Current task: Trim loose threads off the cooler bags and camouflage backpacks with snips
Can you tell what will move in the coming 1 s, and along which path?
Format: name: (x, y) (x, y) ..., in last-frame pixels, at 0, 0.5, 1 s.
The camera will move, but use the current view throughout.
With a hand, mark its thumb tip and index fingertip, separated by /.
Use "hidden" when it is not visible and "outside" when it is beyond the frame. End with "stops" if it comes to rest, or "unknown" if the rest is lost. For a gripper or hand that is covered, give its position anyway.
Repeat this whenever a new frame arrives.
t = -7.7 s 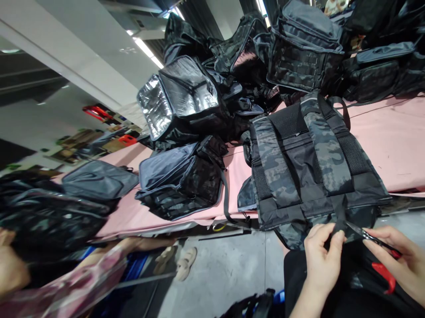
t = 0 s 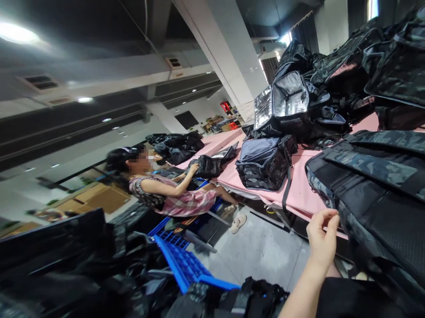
left hand: (336, 215)/(337, 212) (341, 185)/(342, 185) (361, 217)/(367, 221)

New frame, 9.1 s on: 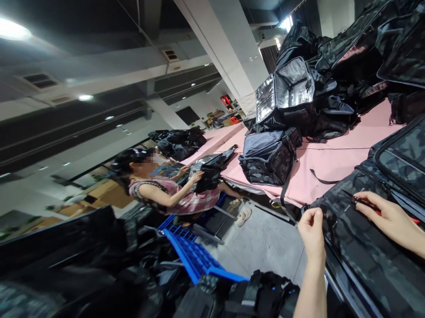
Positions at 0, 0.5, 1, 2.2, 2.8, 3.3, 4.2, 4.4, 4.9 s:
thread snips with red ribbon: (357, 201) (346, 217) (345, 219) hidden (345, 229) (345, 228) (353, 217) (360, 223) (360, 220)
left hand: (319, 209)/(322, 215) (325, 220)/(329, 220) (324, 222)/(329, 218) (327, 224)/(332, 222) (325, 224)/(326, 222) (328, 226)/(329, 223) (331, 227)/(332, 223) (336, 231)/(342, 229) (325, 226)/(323, 212)
right hand: (356, 206)/(352, 201) (353, 223)/(346, 214) (354, 224)/(347, 215) unknown

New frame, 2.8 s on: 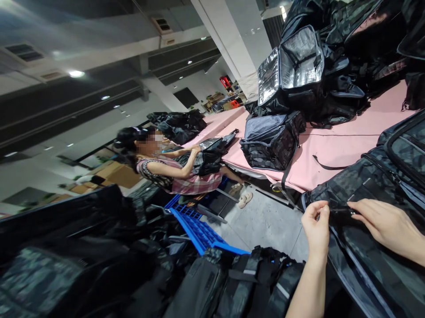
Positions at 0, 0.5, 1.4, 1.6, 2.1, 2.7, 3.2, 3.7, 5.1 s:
thread snips with red ribbon: (347, 211) (347, 211) (356, 200) (362, 207) (362, 204) (353, 205) (352, 209) stops
left hand: (326, 206)/(327, 204) (329, 208)/(331, 206) (332, 209)/(333, 206) (338, 213)/(343, 211) (326, 208)/(325, 195) (327, 205)/(329, 214) stops
right hand: (355, 215)/(347, 207) (356, 214)/(347, 208) (356, 207)/(351, 202) (349, 209)/(357, 213) (350, 208)/(350, 213) (356, 210)/(352, 201) (357, 212)/(351, 204) stops

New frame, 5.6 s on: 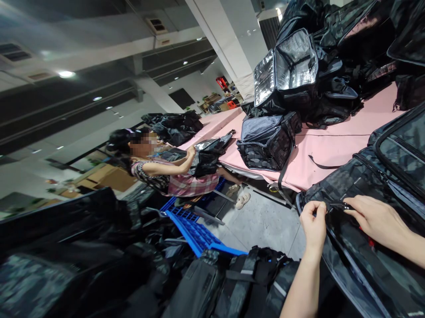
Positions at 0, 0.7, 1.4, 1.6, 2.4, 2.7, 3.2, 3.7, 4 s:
thread snips with red ribbon: (342, 207) (347, 197) stops
left hand: (322, 205)/(326, 212) (330, 194)/(332, 197) (330, 197)/(334, 202) (330, 198)/(335, 202) (332, 198)/(336, 202) (332, 199)/(337, 202) (331, 195)/(333, 198) (326, 195)/(327, 193) (329, 195)/(332, 196)
right hand: (349, 209)/(343, 203) (348, 201)/(345, 194) (348, 201)/(346, 195) (348, 201)/(346, 195) (348, 201)/(346, 195) (347, 200)/(344, 194) (348, 200)/(347, 197) (347, 200)/(347, 198) (346, 200)/(343, 197)

